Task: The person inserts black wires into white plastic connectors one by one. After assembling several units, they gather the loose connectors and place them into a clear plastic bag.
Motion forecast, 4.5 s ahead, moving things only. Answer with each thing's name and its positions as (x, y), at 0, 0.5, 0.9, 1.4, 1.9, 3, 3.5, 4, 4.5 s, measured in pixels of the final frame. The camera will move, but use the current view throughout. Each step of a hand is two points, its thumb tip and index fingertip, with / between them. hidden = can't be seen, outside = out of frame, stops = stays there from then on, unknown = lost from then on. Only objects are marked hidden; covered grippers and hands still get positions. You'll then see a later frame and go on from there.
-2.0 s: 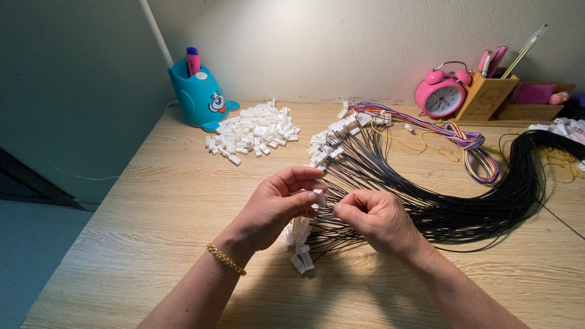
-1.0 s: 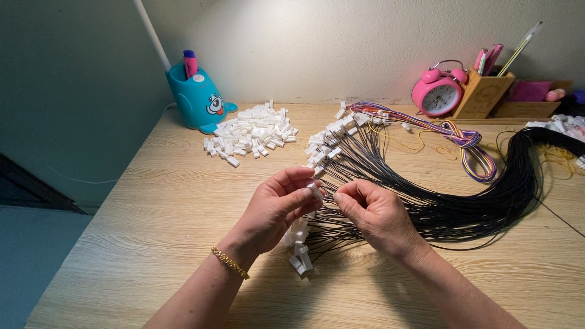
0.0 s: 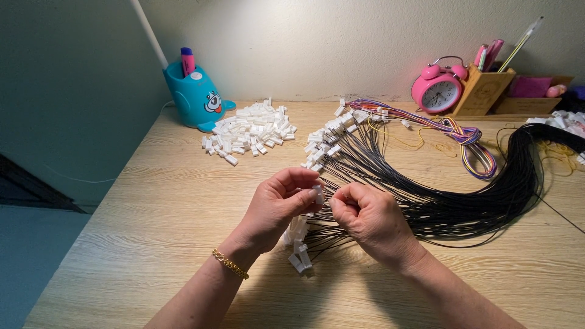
white plastic connector: (318, 195) (319, 193) (321, 190) (320, 190) (320, 189) (321, 192) (319, 189) (318, 190) (305, 187)
left hand: (318, 191)/(317, 174) (317, 190)/(315, 174) (319, 193)/(322, 179) (317, 191)/(323, 179) (319, 198)/(318, 178) (325, 201)/(325, 184) (322, 198)/(322, 182) (327, 196)/(325, 176) (307, 196)/(312, 174)
right hand: (331, 204)/(332, 206) (334, 203)/(335, 204) (342, 200)/(338, 203) (340, 204)/(338, 207) (338, 197)/(339, 207) (340, 197)/(341, 201) (334, 197)/(330, 196) (334, 194)/(332, 197) (345, 182)/(333, 173)

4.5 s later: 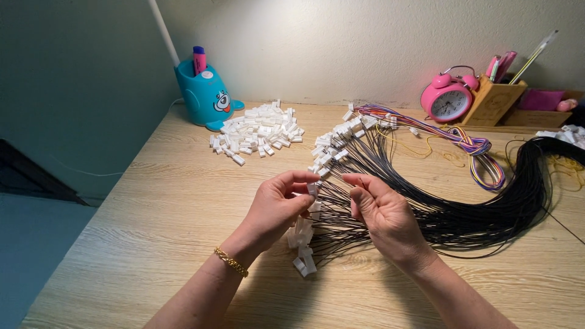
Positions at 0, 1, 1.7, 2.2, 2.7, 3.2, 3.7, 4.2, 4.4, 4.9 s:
white plastic connector: hidden hidden (321, 182) (319, 188) (329, 196) (319, 187) (324, 191) (325, 192) (327, 193) (329, 196)
left hand: (314, 200)/(320, 178) (246, 157)/(239, 156) (320, 186)/(328, 173) (317, 189)/(319, 180) (329, 198)/(333, 183) (316, 189)/(325, 174) (320, 190)/(328, 175) (322, 193)/(329, 178) (324, 193)/(330, 179) (329, 197)/(333, 181)
right hand: (353, 187)/(342, 178) (342, 202)/(336, 199) (340, 202)/(333, 197) (339, 202)/(336, 198) (340, 203)/(337, 200) (342, 202)/(339, 204) (342, 198)/(341, 204) (342, 201)/(342, 207) (342, 202)/(342, 210) (342, 204)/(346, 214)

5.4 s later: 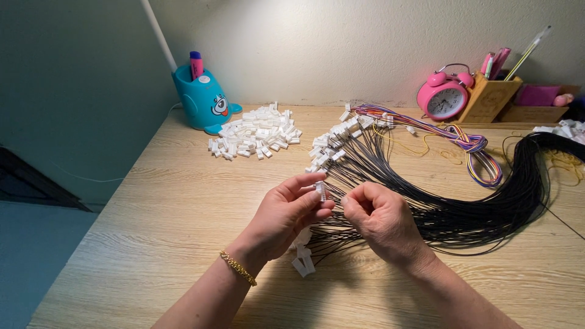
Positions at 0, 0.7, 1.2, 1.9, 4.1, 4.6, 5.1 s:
left hand: (319, 193)/(323, 175) (319, 194)/(321, 178) (325, 198)/(328, 181) (328, 200)/(332, 182) (273, 186)/(282, 171) (271, 185)/(282, 177) (274, 181)/(282, 174)

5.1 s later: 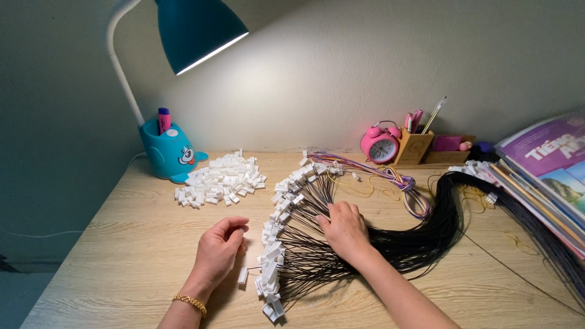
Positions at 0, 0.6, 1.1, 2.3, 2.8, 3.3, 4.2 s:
bundle of black wires with white connectors: (398, 249) (402, 267) (392, 268) (391, 262) stops
clear plastic bag with barcode label: hidden hidden hidden outside outside outside (196, 205)
left hand: (242, 230)/(250, 222) (284, 219)/(288, 208) (345, 234)/(331, 215) unknown
right hand: (318, 214)/(329, 208) (333, 236)/(329, 228) (371, 325)/(353, 259) (583, 246)/outside outside outside (274, 206)/(283, 185)

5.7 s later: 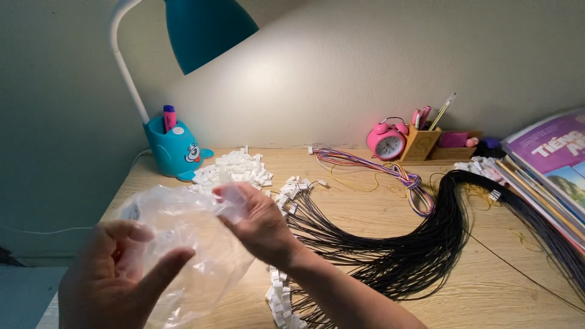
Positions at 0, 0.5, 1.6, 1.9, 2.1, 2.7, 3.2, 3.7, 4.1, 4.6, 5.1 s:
bundle of black wires with white connectors: (402, 260) (402, 260) (402, 260) (402, 260) (402, 260) (402, 260) (402, 260) (383, 252) (274, 221) stops
clear plastic bag with barcode label: (187, 247) (156, 246) (81, 233) (88, 226) (90, 224) (96, 225) (91, 225) stops
pile of loose white connectors: (235, 170) (235, 170) (230, 171) (229, 171) (231, 171) (223, 173) (223, 171) (223, 171) (223, 171) (223, 171) (229, 170)
left hand: (191, 259)/(146, 249) (119, 238)/(115, 217) (144, 185)/(161, 190) (138, 182)/(153, 186) (136, 180)/(152, 185) (147, 180)/(159, 185) (134, 180)/(143, 181) (137, 179)/(149, 179) (137, 179)/(149, 179) (142, 178)/(153, 180) (147, 180)/(157, 181)
right hand: (216, 215)/(213, 193) (208, 247)/(227, 172) (204, 211)/(214, 176) (216, 192)/(219, 181) (226, 189)/(225, 183) (201, 180)/(204, 169) (161, 197)/(153, 199) (281, 187)/(286, 184) (266, 202)/(272, 166) (224, 187)/(233, 177) (242, 180)/(242, 177)

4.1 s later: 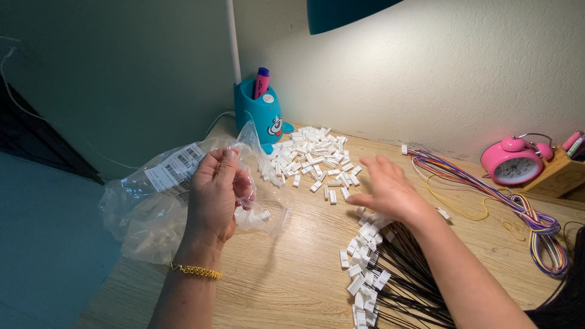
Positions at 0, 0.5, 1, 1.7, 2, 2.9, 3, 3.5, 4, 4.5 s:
clear plastic bag with barcode label: (183, 201) (183, 202) (186, 201) (179, 201) (179, 202) (185, 204) (186, 203) (191, 202) stops
pile of loose white connectors: (314, 159) (306, 154) (309, 153) (310, 150) (310, 150) (314, 162) (317, 164) (322, 179) (324, 181) (326, 182)
left hand: (229, 150)/(240, 152) (233, 151)/(243, 154) (238, 153)/(247, 156) (227, 150)/(235, 151) (232, 149)/(240, 151) (236, 151)/(246, 152) (238, 152)/(247, 153) (249, 154)/(254, 155) stops
right hand: (349, 202)/(362, 161) (302, 171)/(312, 162) (320, 166)/(320, 163) (251, 155)/(241, 162) (305, 187)/(327, 168) (302, 156)/(306, 146) (306, 159)/(309, 151) (305, 191)/(305, 178) (318, 173)/(320, 162) (247, 179)/(251, 176)

